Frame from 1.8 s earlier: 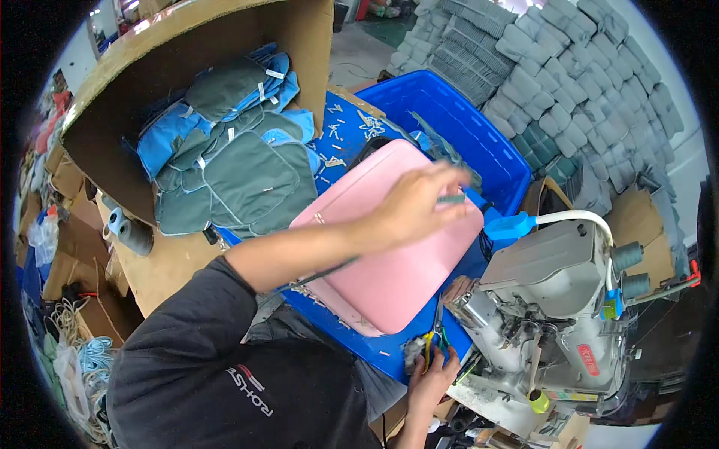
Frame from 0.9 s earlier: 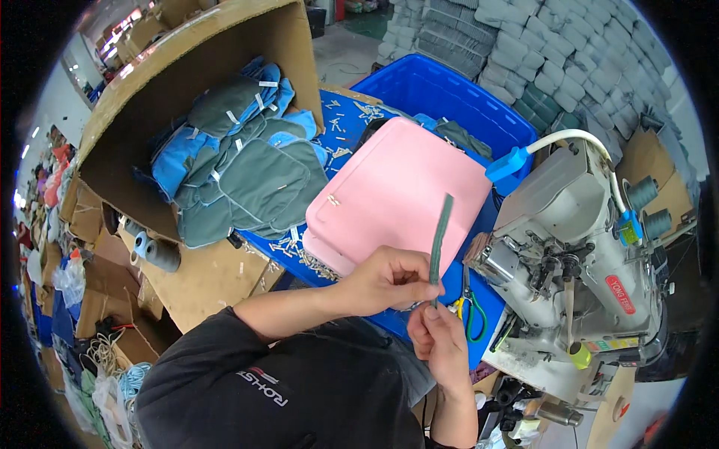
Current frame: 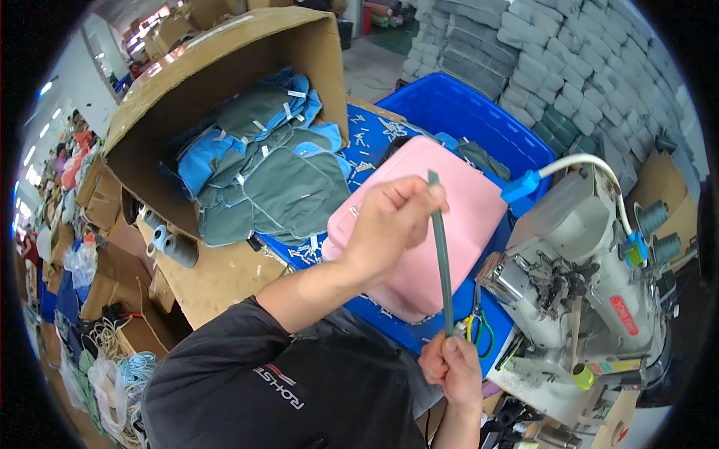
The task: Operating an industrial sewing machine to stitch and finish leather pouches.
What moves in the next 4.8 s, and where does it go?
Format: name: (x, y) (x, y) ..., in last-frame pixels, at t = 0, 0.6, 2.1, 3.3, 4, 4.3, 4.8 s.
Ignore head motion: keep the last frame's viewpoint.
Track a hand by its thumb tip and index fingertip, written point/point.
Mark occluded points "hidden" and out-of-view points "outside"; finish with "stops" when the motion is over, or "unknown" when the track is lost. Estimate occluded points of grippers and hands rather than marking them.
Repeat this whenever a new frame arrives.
long green piping strip: (444, 264) (406, 259) (171, 319) (472, 287) (453, 292) (431, 290) (442, 299)
green and blue zippered pouch panel: (294, 191) (294, 191) (294, 191) (294, 191) (294, 191) (300, 195) (301, 124)
left hand: (440, 192)/(443, 214) (405, 182)/(410, 206) unknown
right hand: (452, 338)/(429, 363) (409, 327)/(424, 280) (608, 325)/(587, 311) (465, 314)/(439, 320) (450, 303)/(450, 309) (432, 301)/(434, 301) (440, 315)/(438, 315)

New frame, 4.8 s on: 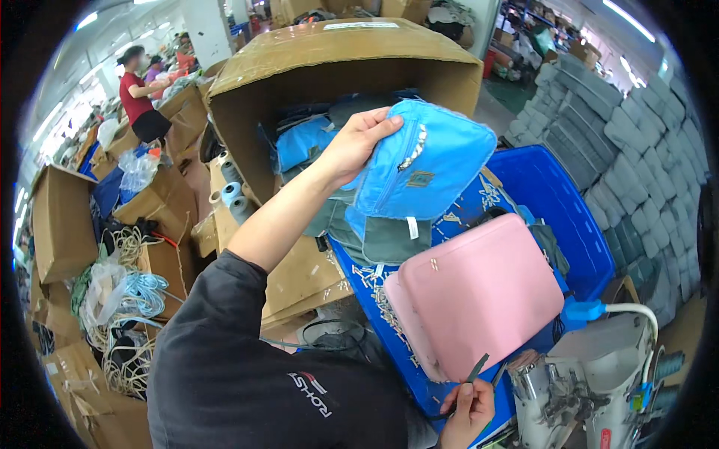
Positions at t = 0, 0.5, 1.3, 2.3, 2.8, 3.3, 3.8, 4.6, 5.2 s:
long green piping strip: (474, 373) (486, 393) (497, 368) (505, 377) (507, 377) (504, 391) (494, 395) (468, 398) (462, 393)
green and blue zippered pouch panel: (425, 161) (468, 316) (467, 340) (473, 352) (472, 353) (483, 348) (489, 341) (512, 332) (515, 349)
left hand: (401, 116)/(416, 121) (431, 337)/(446, 333) (511, 343)/(520, 343) (517, 364)/(521, 359) (526, 354)/(534, 353) (535, 350)/(554, 354) (543, 350)/(556, 348) (483, 377)/(506, 379) (497, 374)/(509, 372)
right hand: (466, 385)/(464, 385) (476, 405)/(476, 405) (491, 373)/(488, 379) (500, 379)/(498, 381) (507, 376)/(499, 379) (522, 372)/(512, 374) (528, 369)/(515, 372) (425, 414)/(433, 401) (401, 430)/(396, 423)

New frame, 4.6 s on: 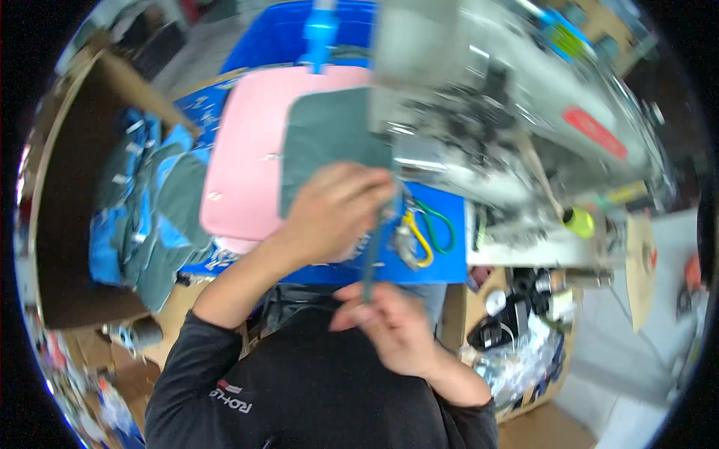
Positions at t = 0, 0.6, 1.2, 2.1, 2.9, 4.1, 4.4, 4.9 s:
long green piping strip: (373, 249) (333, 269) (327, 256) (359, 253) (376, 245) (354, 237) stops
green and blue zippered pouch panel: (335, 152) (353, 162) (353, 160) (338, 152) (330, 135) (329, 127) (330, 125) (321, 132)
left hand: (370, 213)/(389, 190) (366, 200)/(372, 185) (358, 207)/(359, 194) (362, 211)/(384, 194) (383, 203)/(393, 185) (375, 195)/(386, 176) (374, 196)/(385, 177) (372, 190)/(386, 178)
right hand: (352, 311)/(342, 293) (317, 371)/(310, 366) (333, 315)/(333, 293) (383, 210)/(384, 212) (390, 191)/(388, 194) (386, 182)/(382, 181) (375, 188)/(374, 191) (376, 189)/(377, 191)

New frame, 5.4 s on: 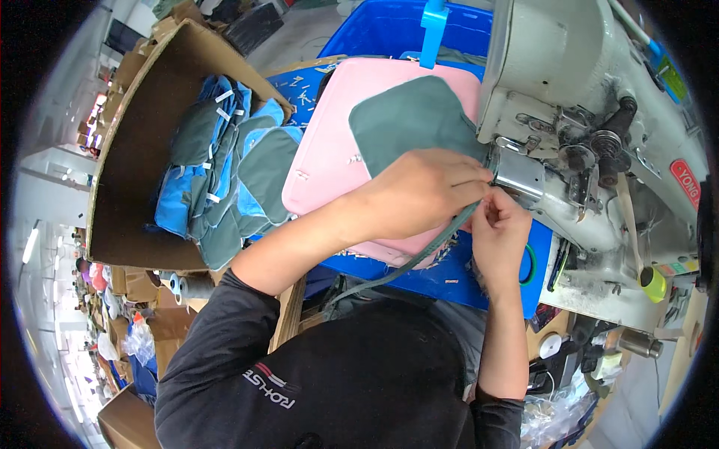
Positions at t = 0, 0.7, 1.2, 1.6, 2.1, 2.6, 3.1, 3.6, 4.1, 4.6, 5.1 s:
long green piping strip: (433, 247) (438, 248) (444, 251) (447, 262) (428, 250) (445, 264) (443, 262) (437, 253) (432, 232) (430, 246) (439, 248)
green and blue zippered pouch panel: (413, 140) (406, 158) (404, 171) (412, 175) (420, 170) (412, 173) (410, 163) (413, 149) (412, 143) (407, 148) (407, 178)
left hand: (463, 200)/(479, 189) (462, 205)/(482, 193) (467, 215)/(486, 199) (467, 226)/(488, 208) (451, 220)/(472, 205) (458, 232)/(480, 220) (470, 228)/(484, 212) (469, 210)/(487, 194) (463, 192)/(480, 180) (464, 202)/(479, 193) (458, 203)/(481, 189)
right hand: (472, 200)/(469, 200) (476, 199)/(472, 207) (487, 202)/(484, 197) (489, 202)/(490, 187) (463, 213)/(460, 225) (472, 226)/(470, 235) (481, 210)/(474, 218) (488, 191)/(481, 195) (477, 193)/(472, 194) (471, 200)/(471, 209) (480, 198)/(475, 201)

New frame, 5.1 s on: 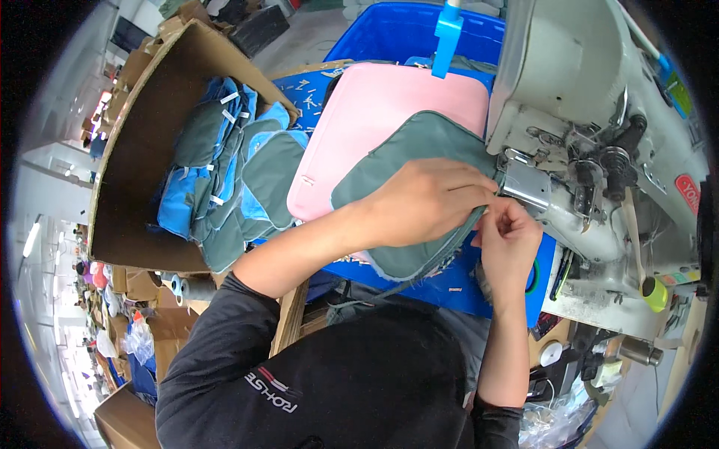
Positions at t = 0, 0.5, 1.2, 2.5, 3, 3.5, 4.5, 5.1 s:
long green piping strip: (444, 256) (475, 257) (438, 283) (448, 277) (455, 293) (457, 270) (448, 245) (436, 243)
green and blue zippered pouch panel: (413, 185) (430, 203) (438, 190) (438, 187) (439, 175) (439, 151) (441, 140) (444, 135)
left hand: (464, 211)/(487, 198) (473, 221)/(496, 205) (476, 248)/(490, 218) (468, 242)/(486, 225) (470, 254)/(489, 235) (481, 228)/(494, 211) (471, 205)/(495, 195) (464, 203)/(483, 195)
right hand: (485, 205)/(480, 209) (491, 207)/(487, 208) (490, 209)/(490, 198) (498, 247)/(496, 251) (491, 230)/(486, 241) (499, 207)/(494, 213) (489, 200)/(486, 199) (467, 208)/(468, 220)

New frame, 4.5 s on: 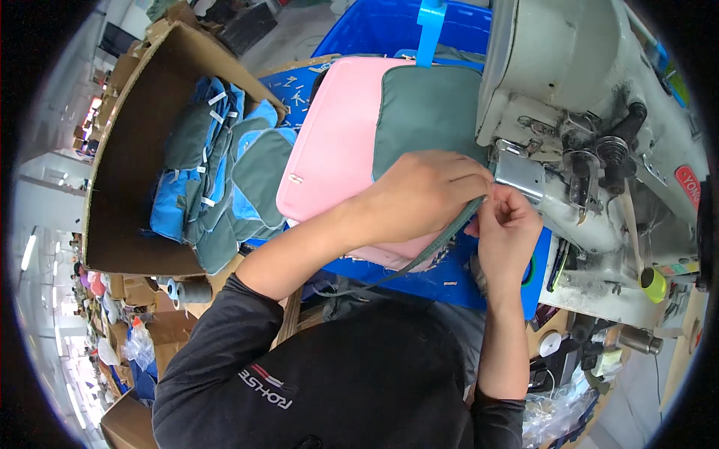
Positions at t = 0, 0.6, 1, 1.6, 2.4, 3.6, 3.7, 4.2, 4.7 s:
long green piping strip: (440, 240) (429, 237) (444, 244) (440, 238) (443, 228) (402, 225) (407, 234) (418, 248) (427, 288)
green and blue zippered pouch panel: (430, 132) (433, 127) (411, 140) (401, 168) (407, 179) (409, 191) stops
left hand: (463, 199)/(487, 187) (456, 197)/(475, 188) (465, 210)/(479, 198) (471, 199)/(480, 188) (472, 193)/(478, 175) (458, 183)/(468, 178) (459, 188)/(467, 178) (461, 209)/(474, 189) (463, 239)/(477, 218)
right hand: (481, 193)/(478, 191) (459, 201)/(461, 213) (472, 201)/(467, 203) (487, 193)/(475, 200) (472, 223)/(467, 228) (473, 257)/(481, 245) (446, 248)/(443, 235) (461, 249)/(473, 219) (479, 249)/(486, 231)

